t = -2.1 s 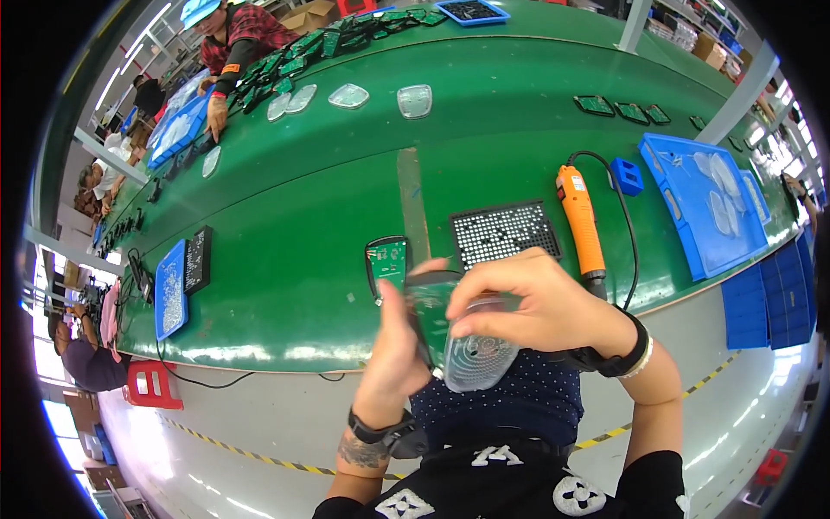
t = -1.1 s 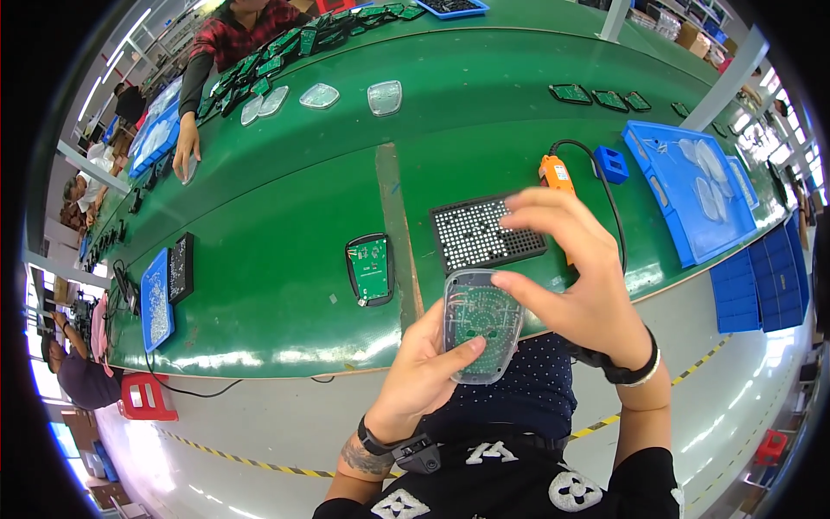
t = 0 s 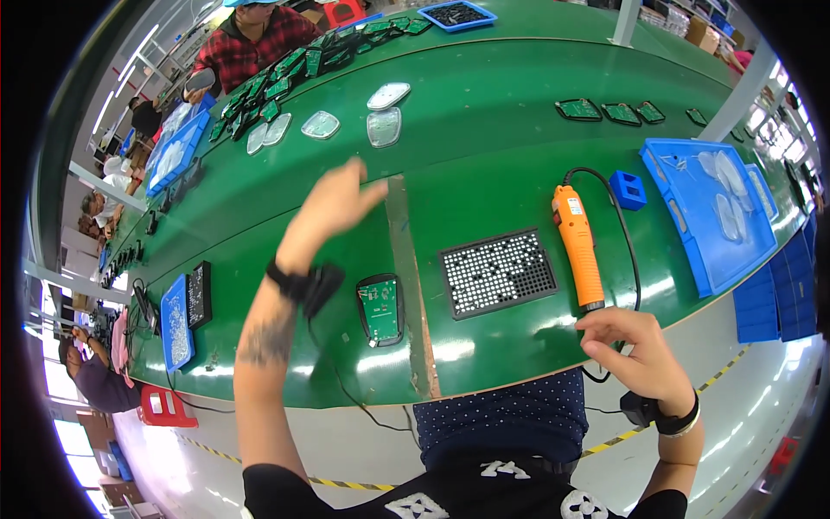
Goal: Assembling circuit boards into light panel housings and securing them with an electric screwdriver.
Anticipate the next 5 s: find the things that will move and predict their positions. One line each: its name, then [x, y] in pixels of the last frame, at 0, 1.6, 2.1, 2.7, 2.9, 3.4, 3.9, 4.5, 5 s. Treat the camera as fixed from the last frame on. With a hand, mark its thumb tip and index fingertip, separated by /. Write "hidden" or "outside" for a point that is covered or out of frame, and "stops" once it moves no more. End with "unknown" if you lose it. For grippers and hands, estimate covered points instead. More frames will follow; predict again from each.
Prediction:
black housing with green circuit board: [380, 310] [440, 376] [504, 358] [506, 345] [548, 329] [546, 358] [547, 374] [536, 364] [548, 409]
clear plastic lens cover: hidden [688, 197] [687, 191] [699, 167] [586, 363] [550, 364] [547, 374] [537, 364] [548, 411]
left hand: [389, 194]/[358, 166] [450, 389]/[431, 346] [515, 376]/[482, 300] [500, 336]/[487, 285] [523, 322]/[517, 272] [556, 377]/[527, 297] [549, 381]/[546, 339] [534, 397]/[534, 369] [531, 433]/[530, 401]
right hand: [590, 344]/[582, 321] [693, 223]/[693, 201] [689, 202]/[699, 195] [710, 182]/[707, 183] [626, 363]/[619, 336] [583, 377]/[578, 333] [573, 366]/[573, 332] [565, 345]/[563, 331] [567, 389]/[562, 374]

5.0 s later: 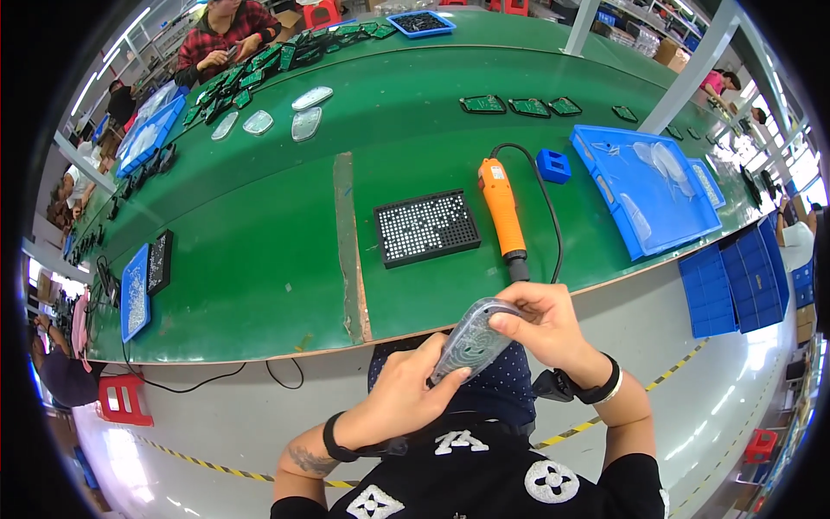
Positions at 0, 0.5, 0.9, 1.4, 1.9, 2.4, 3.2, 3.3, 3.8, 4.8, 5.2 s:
black housing with green circuit board: [475, 343] [372, 113] stops
clear plastic lens cover: [475, 344] [372, 112] stops
orange electric screwdriver: [502, 214] [502, 207] [622, 173] [554, 140] [505, 160] [516, 166] [533, 297] [530, 299] [527, 300] [524, 209] [498, 205]
black housing with green circuit board: [482, 105] [482, 105] [477, 94] [441, 153] [462, 310] [471, 318] [473, 316] [474, 317] [477, 317] [461, 317] [468, 320]
left hand: [461, 369]/[458, 338] [372, 124]/[364, 120] [478, 123]/[478, 105] [423, 198]/[435, 172] [442, 329]/[443, 300] [448, 327]/[446, 301] [441, 326]/[443, 297] [441, 327]/[443, 297] [441, 327]/[442, 298] [415, 321]/[404, 294] [424, 322]/[409, 293]
right hand: [489, 316]/[485, 306] [501, 247]/[514, 206] [640, 200]/[631, 170] [583, 136]/[577, 103] [527, 127]/[505, 123] [529, 138]/[527, 160] [525, 298]/[562, 229] [522, 304]/[557, 231] [513, 306]/[544, 230] [478, 161]/[497, 97] [469, 178]/[486, 184]

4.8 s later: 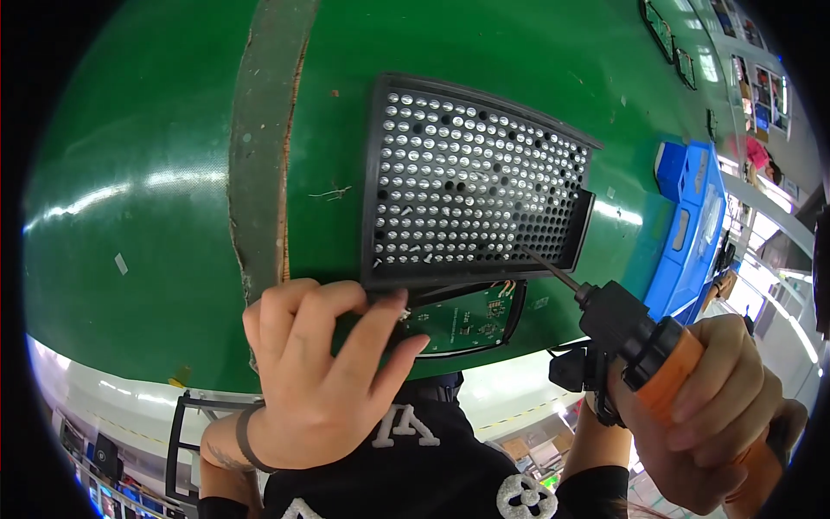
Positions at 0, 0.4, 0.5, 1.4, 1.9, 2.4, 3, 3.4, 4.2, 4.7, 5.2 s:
orange electric screwdriver: [694, 396] [691, 384] [695, 385] [595, 459] [593, 458] [586, 465] [576, 466] outside [673, 467] [690, 421] [744, 394]
black housing with green circuit board: [454, 320] [448, 317] [449, 318] [451, 310] [451, 307] [441, 308] [449, 310] [485, 347] [540, 358] hidden hidden
black housing with green circuit board: [658, 30] [658, 30] [658, 30] [658, 30] [658, 30] [658, 30] [658, 30] [658, 30] [658, 30] [658, 30] [629, 15]
left hand: [388, 344]/[382, 301] [404, 349]/[396, 304] [406, 348]/[399, 305] [442, 344]/[444, 301] [445, 346]/[447, 299] [447, 346]/[446, 304] [448, 344]/[454, 302] [430, 333]/[439, 293] [469, 354]/[499, 312] unknown

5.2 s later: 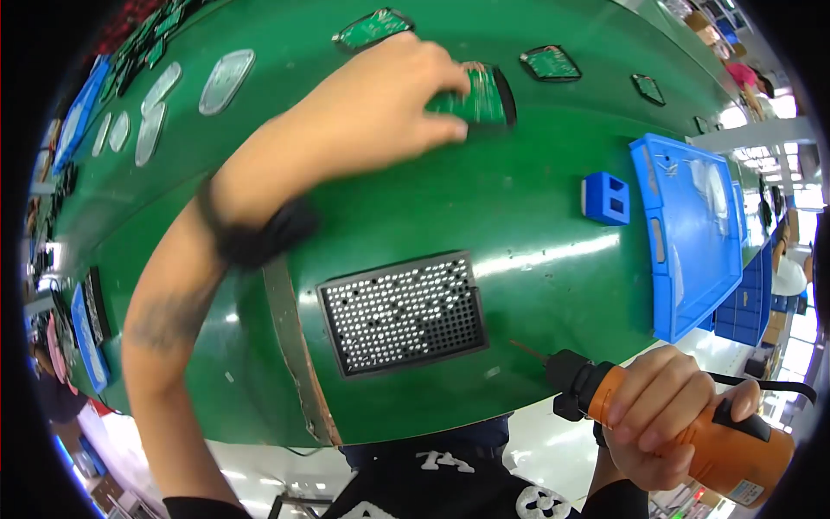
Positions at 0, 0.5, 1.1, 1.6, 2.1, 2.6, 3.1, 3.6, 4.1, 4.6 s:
orange electric screwdriver: [674, 428] [585, 397] [572, 379] [590, 369] [534, 517] [521, 504] [503, 493] [543, 422] [566, 408] outside
black housing with green circuit board: [469, 96] [443, 393] [453, 395] [448, 391] [445, 391] [444, 392] [449, 392] [424, 397] stops
left hand: [447, 138]/[451, 98] [421, 430]/[428, 404] [437, 430]/[436, 403] [430, 423]/[433, 403] [429, 422]/[428, 402] [423, 420]/[423, 401] [429, 421]/[429, 401] [402, 418]/[385, 390] [409, 419]/[389, 389] [407, 417]/[392, 388]
right hand: [676, 469]/[739, 405] [614, 459]/[601, 420] [598, 443]/[586, 420] [612, 473]/[607, 451] outside outside outside [543, 511]/[566, 482] [585, 479]/[594, 449] outside

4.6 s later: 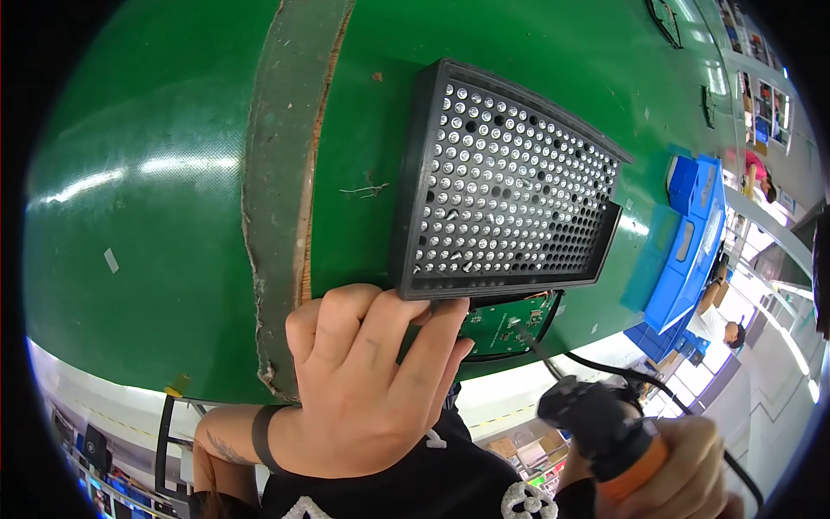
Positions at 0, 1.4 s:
orange electric screwdriver: [642, 480] outside

